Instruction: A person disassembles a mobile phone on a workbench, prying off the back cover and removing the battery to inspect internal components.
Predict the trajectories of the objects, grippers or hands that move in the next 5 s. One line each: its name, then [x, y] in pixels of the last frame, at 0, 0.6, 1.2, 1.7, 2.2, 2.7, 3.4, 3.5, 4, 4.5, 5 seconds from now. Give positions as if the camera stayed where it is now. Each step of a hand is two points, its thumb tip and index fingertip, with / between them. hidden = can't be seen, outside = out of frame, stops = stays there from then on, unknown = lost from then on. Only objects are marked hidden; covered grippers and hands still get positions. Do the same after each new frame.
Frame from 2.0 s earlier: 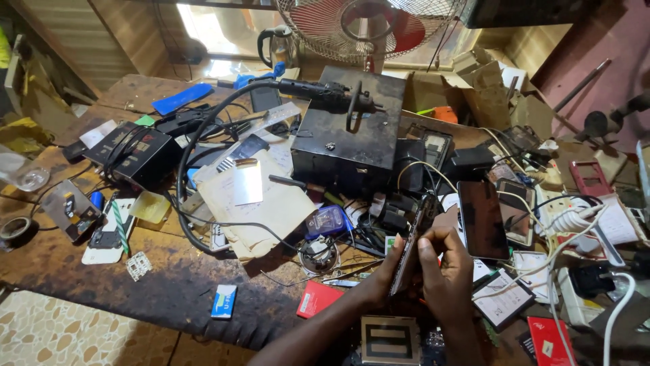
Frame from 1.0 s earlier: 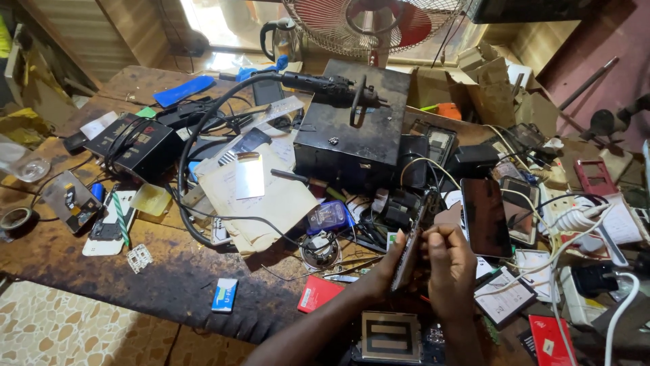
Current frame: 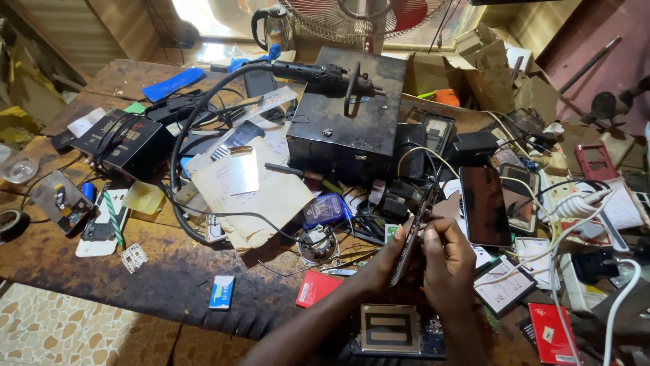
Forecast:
left hand: [403, 229]/[444, 230] [403, 229]/[445, 221] [396, 227]/[439, 216] [401, 230]/[441, 218] [400, 226]/[440, 217] [403, 227]/[440, 216] [394, 219]/[426, 258] [396, 221]/[418, 263] [401, 227]/[435, 215] [408, 228]/[429, 211] [408, 225]/[426, 213]
right hand: [429, 231]/[424, 240] [429, 229]/[424, 238] [425, 235]/[436, 221] [435, 230]/[428, 242] [428, 230]/[434, 226] [435, 230]/[428, 236] [434, 231]/[435, 220] [427, 230]/[428, 222] [421, 229]/[423, 226] [423, 229]/[426, 227] [430, 229]/[433, 227]

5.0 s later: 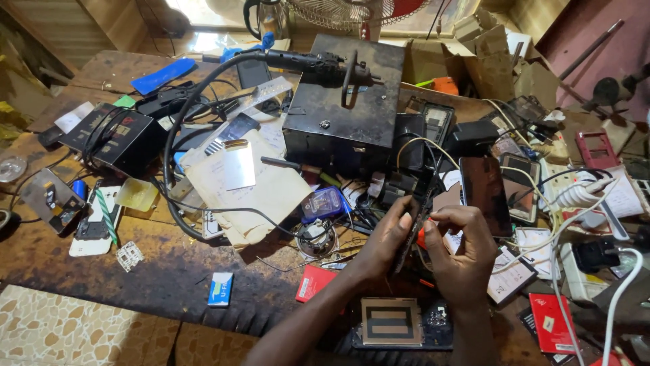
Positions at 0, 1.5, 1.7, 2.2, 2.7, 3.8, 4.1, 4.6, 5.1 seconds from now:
left hand: [409, 218]/[427, 204] [414, 219]/[427, 194] [413, 219]/[428, 197] [415, 224]/[439, 214] [416, 223]/[436, 206] [417, 225]/[436, 209] [417, 221]/[435, 207] [411, 214]/[433, 216] [411, 219]/[421, 258]

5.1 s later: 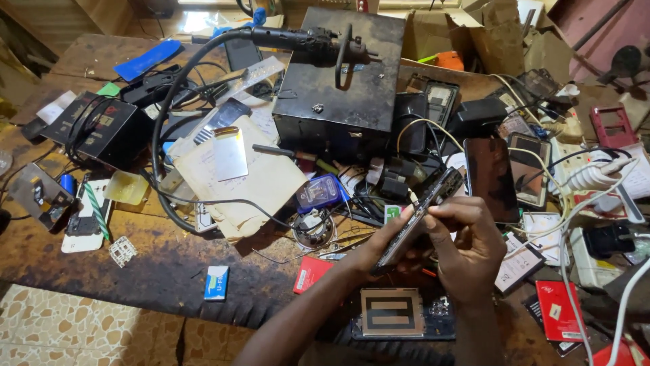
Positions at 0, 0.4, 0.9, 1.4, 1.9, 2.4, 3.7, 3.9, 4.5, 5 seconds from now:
black phone screen assembly: [418, 219] [416, 213] [416, 213] [416, 211] [415, 210] [414, 210] [409, 202] stops
left hand: [408, 208]/[420, 249] [412, 205]/[428, 226] [413, 206]/[432, 209] [412, 205]/[428, 200] [410, 205]/[429, 193] [403, 202]/[414, 193] [407, 197]/[400, 184] stops
right hand: [430, 214]/[436, 209] [427, 211]/[432, 208] [428, 210]/[431, 207] [425, 210]/[429, 206] [425, 203]/[427, 204] [423, 204]/[422, 203] [419, 207]/[415, 205] stops

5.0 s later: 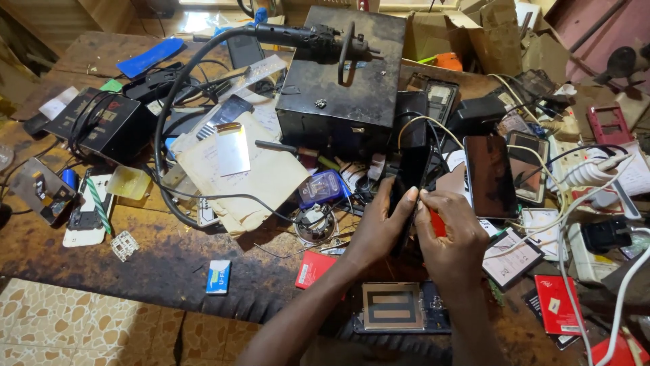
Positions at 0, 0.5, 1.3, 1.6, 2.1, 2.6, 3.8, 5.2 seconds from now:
black phone screen assembly: [410, 195] [410, 195] [416, 198] [412, 195] [418, 208] [379, 209] [223, 323] [337, 331]
open phone body with battery: [402, 308] [402, 308] [402, 308] [402, 308] [402, 308] [402, 308] [307, 286] [302, 273]
left hand: [410, 191]/[407, 180] [412, 190]/[410, 181] [413, 191]/[425, 220] [406, 192]/[432, 220] [404, 197]/[439, 219] [366, 201]/[415, 199] [205, 327]/[234, 289] [325, 329]/[351, 300]
right hand: [422, 202]/[419, 200] [422, 200]/[419, 199] [435, 197]/[451, 198] [447, 198]/[456, 208] outside outside/[467, 333] [313, 320]/[320, 271] [396, 289]/[395, 281]

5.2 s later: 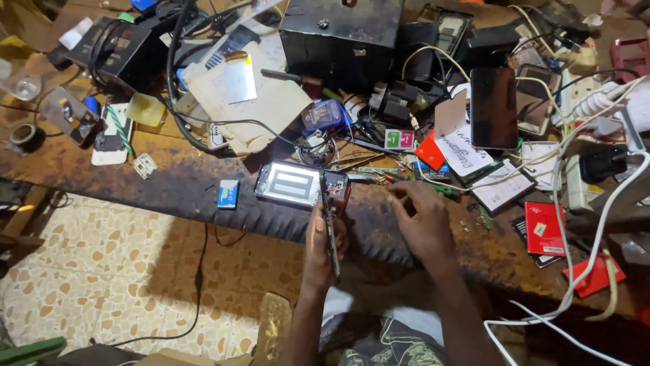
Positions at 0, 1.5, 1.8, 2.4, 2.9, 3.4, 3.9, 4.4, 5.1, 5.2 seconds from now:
black phone screen assembly: [329, 226] [398, 203] [393, 202] [368, 197] stops
smartphone with purple lock screen: [494, 108] [494, 108] [494, 108] [494, 108] [494, 108] [494, 108] [496, 95] [487, 96] [479, 96] [479, 96]
left hand: [318, 219]/[344, 204] [397, 200]/[395, 178] [396, 202]/[386, 180] [364, 194]/[359, 177] [361, 197]/[355, 181] [363, 195]/[365, 177] stops
right hand: [387, 200]/[387, 192] [463, 194]/[471, 174] [418, 176]/[426, 169] [454, 171]/[456, 172] [432, 114]/[435, 118] [508, 136]/[516, 126] [469, 120]/[519, 103] [463, 118]/[509, 95] [504, 128]/[509, 119] [504, 130]/[516, 119]

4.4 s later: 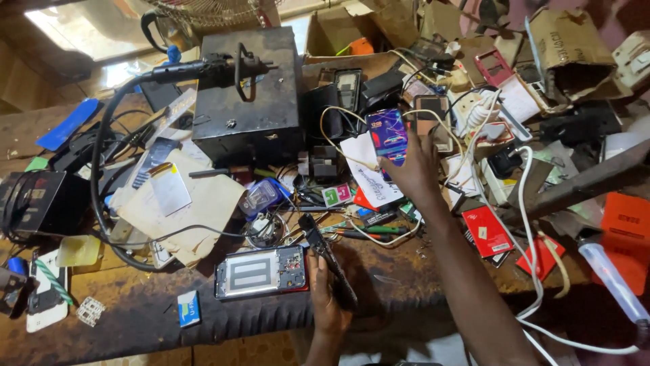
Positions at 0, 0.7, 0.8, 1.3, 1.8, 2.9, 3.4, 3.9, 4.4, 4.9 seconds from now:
black phone screen assembly: [328, 259] [329, 259] [329, 258] [329, 261] [329, 277] [215, 258] [341, 285] [377, 326] [333, 285] [333, 221]
black tweezers: hidden hidden hidden hidden [287, 211] [278, 238] [242, 247] [398, 157] [443, 201] [438, 215]
left hand: [321, 261]/[314, 241] [322, 262]/[313, 241] [322, 262]/[314, 242] [323, 263]/[311, 245] [319, 274]/[302, 256] [207, 262]/[213, 235] [327, 299]/[332, 251] [370, 336]/[364, 306] [331, 284]/[333, 257] [332, 221]/[328, 203]
right hand: [380, 159]/[409, 128] [417, 155]/[418, 146] [418, 156]/[423, 144] [425, 154]/[426, 148] [302, 211]/[289, 197] [286, 231]/[284, 232] [309, 229]/[309, 242] [386, 174]/[355, 181] [435, 229]/[421, 217] [442, 227]/[429, 209]

